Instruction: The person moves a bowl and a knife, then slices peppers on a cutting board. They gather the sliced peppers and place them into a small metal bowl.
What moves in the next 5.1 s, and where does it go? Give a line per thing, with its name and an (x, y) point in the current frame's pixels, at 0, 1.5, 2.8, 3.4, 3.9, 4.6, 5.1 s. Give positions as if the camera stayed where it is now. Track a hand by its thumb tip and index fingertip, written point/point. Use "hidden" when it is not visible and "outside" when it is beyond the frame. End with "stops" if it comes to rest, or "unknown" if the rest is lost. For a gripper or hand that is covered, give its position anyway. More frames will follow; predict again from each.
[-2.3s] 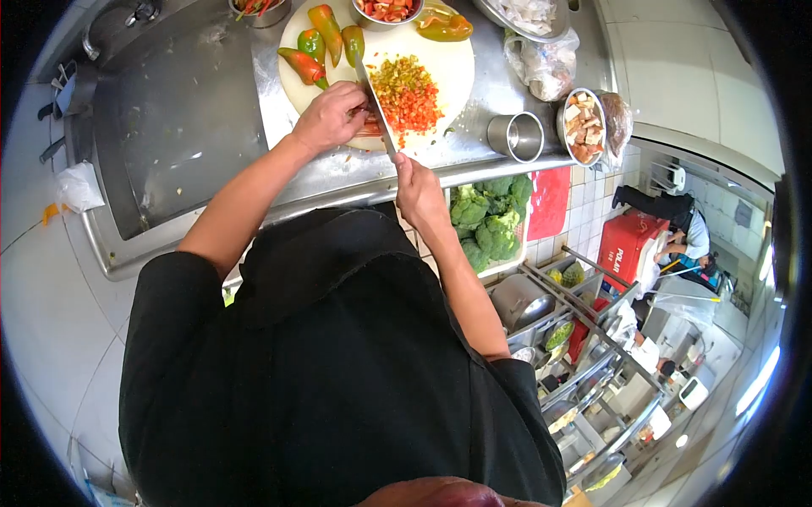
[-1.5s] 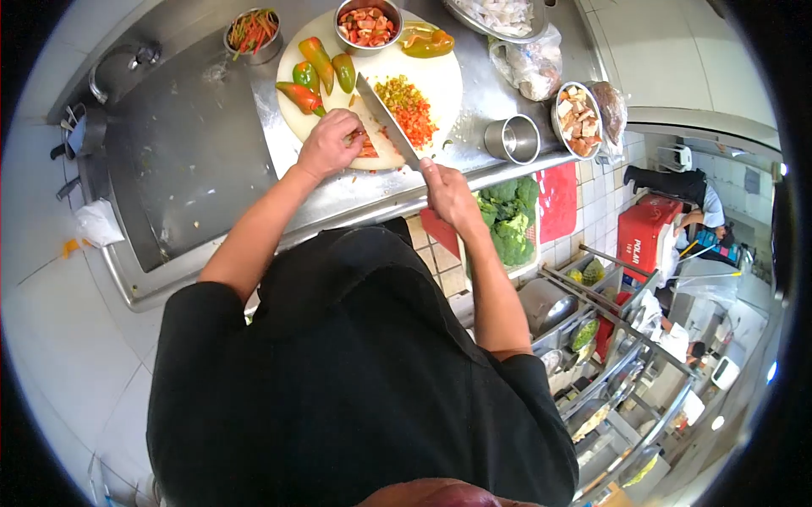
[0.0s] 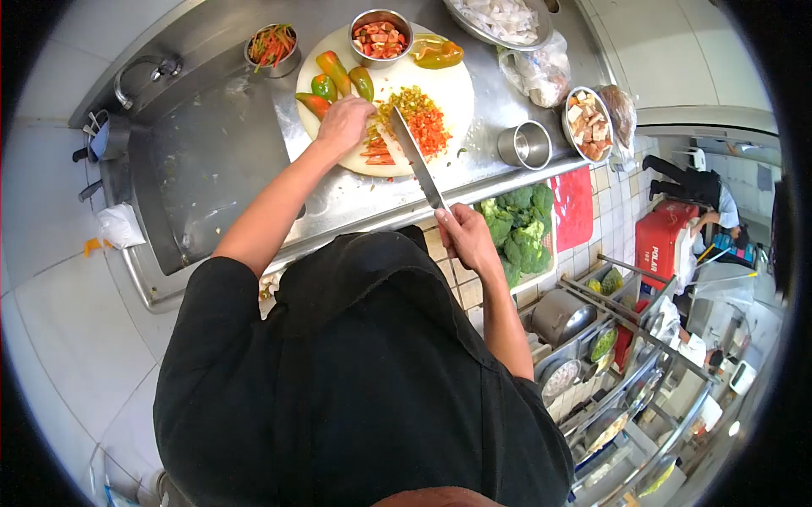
cleaver with wooden handle: (419, 161) (392, 148) (383, 151) (381, 158) (385, 157) (388, 159) (421, 184)
left hand: (361, 116)/(369, 114) (377, 163)/(377, 147) (369, 158)/(370, 155) (365, 162)/(365, 156) (367, 160)/(370, 157) (369, 154)/(367, 152) (426, 156)/(408, 106)
right hand: (437, 211)/(443, 229) (419, 186)/(416, 196) (414, 191)/(412, 198) (409, 199)/(410, 204) (416, 191)/(416, 215) (416, 199)/(417, 205) (435, 216)/(450, 189)

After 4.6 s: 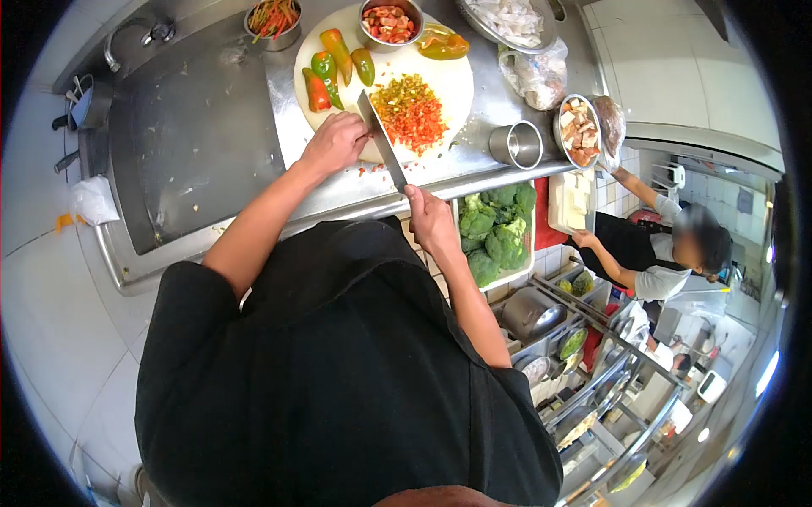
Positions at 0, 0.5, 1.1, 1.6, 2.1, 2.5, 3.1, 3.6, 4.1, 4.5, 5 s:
cleaver with wooden handle: (384, 144) (419, 172) (433, 151) (394, 145) (387, 147) (435, 157) (505, 208) (497, 173) (462, 155) (431, 175) (495, 168)
small steel cup: (518, 144) (518, 144) (518, 144) (518, 144) (518, 144) (518, 144) (524, 146) (488, 107) stops
pile of diced peppers: (409, 113) (409, 113) (409, 113) (409, 113) (409, 113) (409, 113) (409, 113) (421, 130) (410, 110) (408, 102) (481, 105)
left hand: (365, 138)/(362, 136) (425, 145)/(412, 93) (363, 105)/(364, 104) (352, 128)/(349, 124) (345, 131)/(342, 129) (396, 117)/(395, 99) (520, 157)/(528, 145) (461, 105)/(452, 88) (442, 145)/(399, 93) (427, 119)/(412, 102) (507, 115)/(501, 98)
right hand: (410, 187)/(408, 194) (431, 207)/(447, 180) (459, 202)/(454, 195) (424, 186)/(420, 187) (419, 190)/(415, 190) (457, 208)/(466, 188) (517, 255)/(520, 243) (515, 220)/(505, 216) (483, 191)/(481, 203) (450, 195)/(446, 205) (507, 194)/(499, 205)

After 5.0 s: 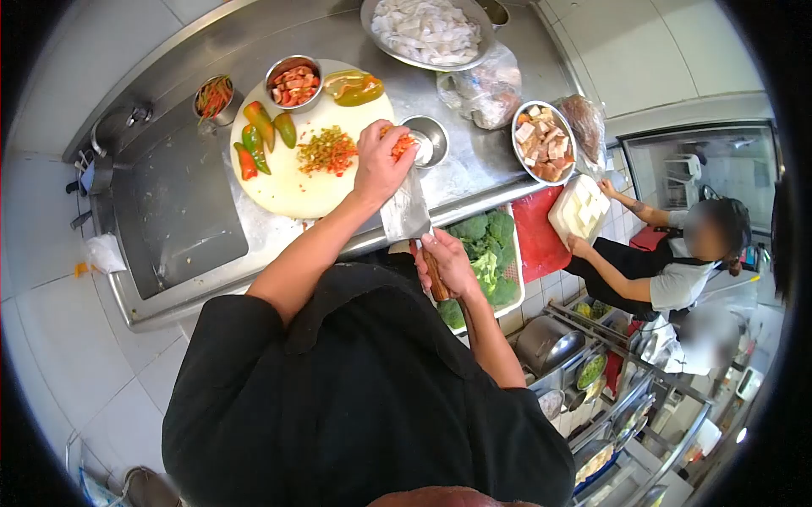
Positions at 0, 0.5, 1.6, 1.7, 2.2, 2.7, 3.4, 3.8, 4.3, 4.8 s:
cleaver with wooden handle: (406, 209) (448, 189) (360, 189) (348, 205) (413, 195) (443, 170) (355, 180) (352, 207) (464, 185) (381, 189)
pile of diced peppers: (397, 143) (417, 143) stops
left hand: (415, 149)/(405, 132) (401, 130)/(392, 122) (356, 168)/(322, 143) (347, 159)/(323, 143) (422, 135)/(414, 123) (385, 128)/(381, 124) (323, 180)/(288, 162) (333, 164)/(317, 148) (413, 135)/(415, 130) (258, 170)/(251, 166)
right hand: (422, 235)/(417, 247) (461, 239)/(454, 243) (380, 224)/(382, 233) (362, 228)/(365, 236) (425, 222)/(422, 231) (453, 220)/(449, 224) (388, 216)/(392, 227) (372, 239)/(376, 246) (458, 233)/(456, 239) (401, 240)/(401, 237)

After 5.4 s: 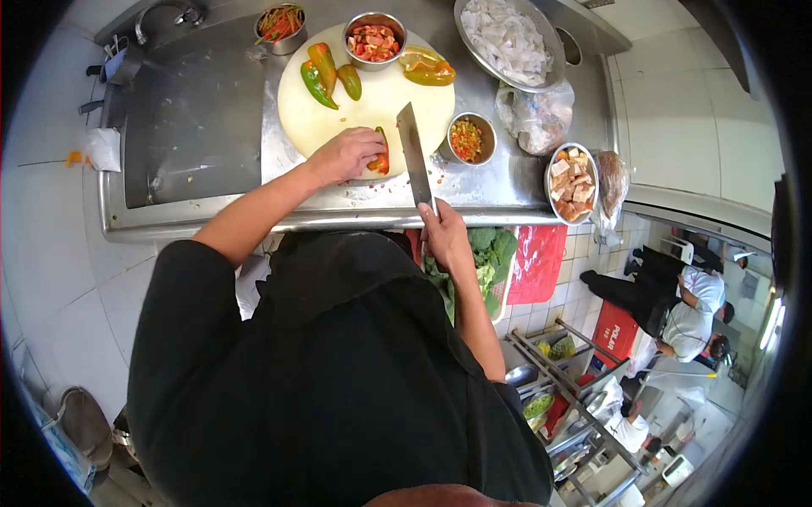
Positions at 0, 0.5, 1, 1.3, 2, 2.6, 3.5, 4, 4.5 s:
cleaver with wooden handle: (415, 160) (404, 155) (396, 148) (396, 148) (389, 146) (384, 143) (379, 151) (376, 145) (372, 143)
red pepper piece with green tip: (379, 155) (386, 158) (386, 161) (384, 161) (379, 162) (378, 162) (387, 151) (387, 147) (393, 141)
right hand: (421, 206)/(419, 206) (425, 194)/(417, 203) (416, 184)/(415, 199) (416, 185)/(418, 202) (408, 183)/(405, 193) (401, 176)/(401, 186) (399, 187)/(399, 196) (396, 178)/(397, 190) (391, 178)/(393, 193)

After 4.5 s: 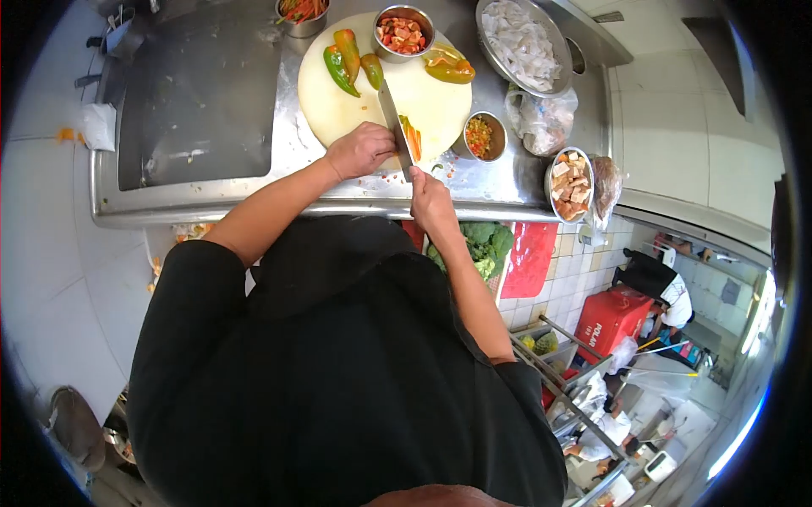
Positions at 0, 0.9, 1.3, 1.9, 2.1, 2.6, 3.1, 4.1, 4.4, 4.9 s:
cleaver with wooden handle: (396, 133) (404, 151) (425, 143) (411, 145) (406, 138) (400, 135) (400, 137) (392, 140) stops
small olive-green pepper piece: (372, 70) (379, 79) (382, 83) (392, 146) (391, 150) (389, 152) (390, 152) (389, 152) (390, 147) (391, 144)
left hand: (391, 156)/(393, 150) (385, 72)/(372, 64) (370, 90)/(373, 87) (383, 152)/(391, 145) (384, 151)/(392, 143) (383, 154)/(390, 147) (385, 149)/(388, 142) (380, 151)/(384, 145) stops
right hand: (414, 169)/(411, 184) (431, 181)/(424, 210) (445, 176)/(429, 201) (435, 178)/(426, 203) (431, 172)/(425, 190) (422, 171)/(418, 185) (424, 171)/(418, 190) (414, 176)/(411, 191) (410, 178)/(408, 191) (413, 170)/(410, 186)

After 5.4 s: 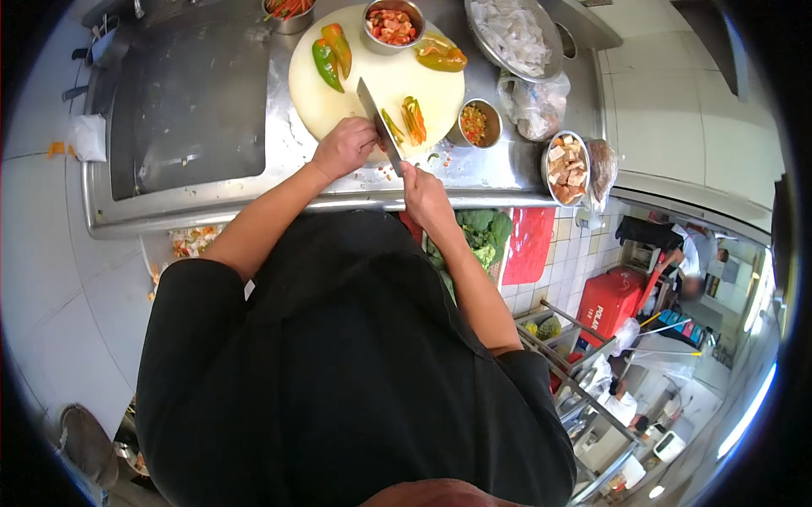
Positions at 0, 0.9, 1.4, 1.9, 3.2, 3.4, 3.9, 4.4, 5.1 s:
cleaver with wooden handle: (382, 129) (432, 183) (455, 165) (427, 142) (410, 138) (409, 132) (406, 128) stops
bunch of orange and green pepper strips: hidden (409, 126) (409, 125) (397, 128) (397, 132) (393, 130) (392, 128) stops
left hand: (372, 142)/(376, 138) (408, 124)/(431, 112) (399, 140)/(411, 117) (391, 142)/(400, 117) (395, 135)/(396, 128) (396, 134)/(395, 127) (391, 135)/(394, 127) (392, 135)/(391, 126) (383, 134)/(382, 127)
right hand: (405, 162)/(404, 179) (460, 235)/(460, 228) (459, 213)/(448, 229) (425, 194)/(426, 189) (427, 181)/(420, 189) (427, 172)/(419, 181) (425, 169)/(417, 178) (419, 173)/(415, 183) (421, 165)/(415, 177)

